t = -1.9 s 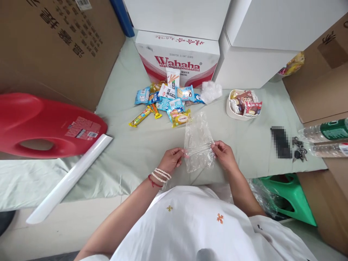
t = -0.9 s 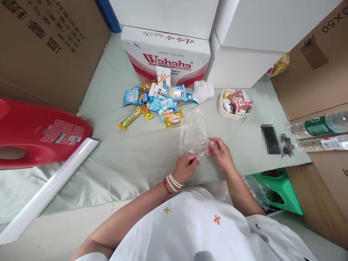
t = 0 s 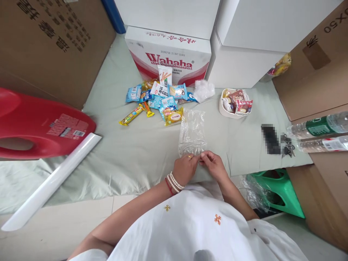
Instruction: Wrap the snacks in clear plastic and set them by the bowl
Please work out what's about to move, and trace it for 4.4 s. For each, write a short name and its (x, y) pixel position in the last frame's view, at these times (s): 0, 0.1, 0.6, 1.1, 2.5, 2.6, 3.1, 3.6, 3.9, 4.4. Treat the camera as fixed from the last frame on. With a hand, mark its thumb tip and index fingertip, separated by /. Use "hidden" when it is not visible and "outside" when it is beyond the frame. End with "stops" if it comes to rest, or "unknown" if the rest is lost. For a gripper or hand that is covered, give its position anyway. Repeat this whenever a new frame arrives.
clear plastic sheet: (192, 135) (193, 135) (194, 141) (188, 149) (186, 153) (190, 152) (184, 155) stops
yellow cake packet: (174, 117) (174, 117) (174, 117) (174, 117) (174, 117) (174, 117) (174, 116) (183, 143) (182, 145) (185, 145)
left hand: (197, 160)/(198, 162) (197, 160)/(198, 163) (180, 153)/(176, 153) (173, 148)/(164, 135) unknown
right hand: (201, 154)/(200, 158) (202, 154)/(201, 159) (211, 155)/(210, 159) (196, 150)/(196, 141) (205, 135)/(207, 141) (208, 135)/(210, 136) (180, 118)/(178, 112) (193, 150)/(188, 143) (189, 150)/(183, 139) (199, 171)/(195, 160)

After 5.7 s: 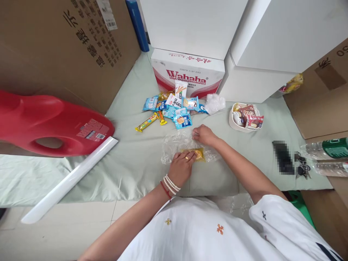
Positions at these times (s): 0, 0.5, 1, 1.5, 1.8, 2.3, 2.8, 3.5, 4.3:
clear plastic sheet: (189, 149) (187, 155) (189, 157) (201, 153) (203, 154) (190, 154) (197, 157) (244, 107) (245, 105)
yellow cake packet: (195, 154) (190, 155) (191, 156) (199, 155) (201, 154) (190, 154) (197, 157) (244, 107) (245, 105)
left hand: (191, 161)/(198, 155) (177, 162)/(184, 163) (175, 162)/(172, 161) (197, 158)/(201, 158) (196, 157)/(201, 155) (184, 153)/(188, 146) (201, 166)/(201, 161) (163, 162)/(168, 161) (161, 162)/(168, 161)
right hand: (193, 137)/(193, 135) (201, 162)/(189, 161) (200, 163)/(188, 162) (205, 165)/(198, 163) (211, 152)/(210, 151) (197, 153)/(192, 151) (205, 159)/(199, 154) (246, 102)/(246, 103) (220, 102)/(218, 101)

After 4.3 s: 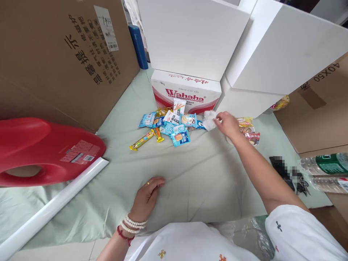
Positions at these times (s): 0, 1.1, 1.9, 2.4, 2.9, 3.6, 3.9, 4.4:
clear plastic sheet: (211, 122) (219, 143) (205, 183) (189, 175) (195, 176) (193, 178) (188, 180) (191, 181)
left hand: (157, 185)/(166, 184) (178, 186)/(180, 187) (188, 181)/(184, 183) (192, 178)/(190, 182) (185, 179)/(182, 181) (186, 182)/(184, 181) (178, 176)/(176, 179) (188, 185)/(188, 185)
right hand: (218, 120)/(217, 118) (216, 146)/(216, 148) (218, 178)/(220, 180) (200, 184)/(201, 187) (205, 177)/(203, 176) (199, 182)/(199, 181) (197, 185)/(199, 186) (199, 180)/(195, 180)

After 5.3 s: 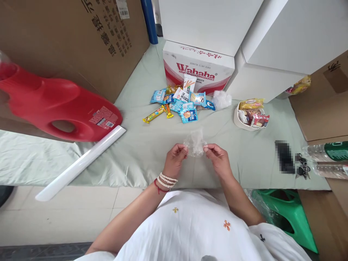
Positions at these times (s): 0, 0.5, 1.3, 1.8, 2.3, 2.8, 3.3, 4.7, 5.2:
clear plastic sheet: (196, 143) (196, 141) (197, 161) (181, 148) (194, 143) (193, 143) (197, 143) (194, 149) (198, 156)
left hand: (189, 147)/(187, 150) (177, 142)/(173, 144) (185, 149)/(188, 148) (168, 132)/(170, 137) (177, 139)/(182, 140) (170, 130)/(166, 131) (191, 148)/(187, 152) (188, 152)/(189, 143) (188, 163)/(186, 144)
right hand: (204, 148)/(203, 148) (226, 148)/(226, 149) (216, 147)/(209, 143) (210, 170)/(210, 171) (205, 147)/(202, 148) (215, 145)/(217, 148) (215, 148)/(217, 151) (212, 152)/(215, 146) (228, 140)/(228, 140)

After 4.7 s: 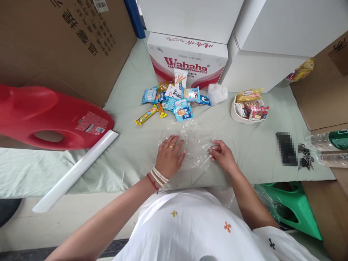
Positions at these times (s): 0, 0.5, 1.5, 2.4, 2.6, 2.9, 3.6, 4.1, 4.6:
clear plastic sheet: (191, 148) (197, 154) (197, 154) (190, 156) (192, 151) (192, 144) (191, 140) (194, 147) (193, 148)
light blue snack packet: (191, 94) (191, 94) (192, 148) (193, 150) (193, 150) (193, 150) (196, 148) (192, 148) (190, 150)
left hand: (184, 152)/(184, 143) (186, 163)/(182, 143) (185, 162)/(180, 142) (173, 183)/(176, 167) (167, 173)/(169, 174) (169, 146)/(168, 147) (187, 153)/(196, 147) (185, 155)/(194, 153) (177, 148)/(173, 145)
right hand: (209, 150)/(212, 143) (225, 136)/(225, 136) (203, 158)/(197, 157) (208, 186)/(206, 174) (216, 176)/(210, 176) (215, 146)/(211, 147) (193, 130)/(193, 121) (199, 154)/(187, 150) (201, 155)/(187, 155)

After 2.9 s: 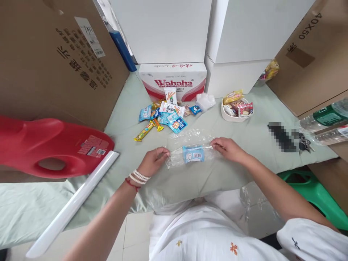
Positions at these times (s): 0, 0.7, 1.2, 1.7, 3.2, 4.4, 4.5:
clear plastic sheet: (192, 151) (190, 147) (195, 153) (193, 155) (189, 157) (244, 99) (244, 99)
light blue snack packet: (193, 154) (196, 152) (193, 153) (191, 155) (190, 156) (244, 98) (244, 98)
left hand: (169, 154)/(169, 156) (188, 158)/(196, 150) (187, 161)/(195, 158) (178, 156)/(173, 154) (182, 159)/(187, 154) (167, 186)/(172, 179) (167, 186)/(172, 179)
right hand: (214, 145)/(210, 148) (190, 136)/(189, 128) (200, 157)/(188, 155) (202, 158)/(189, 160) (190, 152)/(187, 153) (239, 97)/(239, 97) unknown

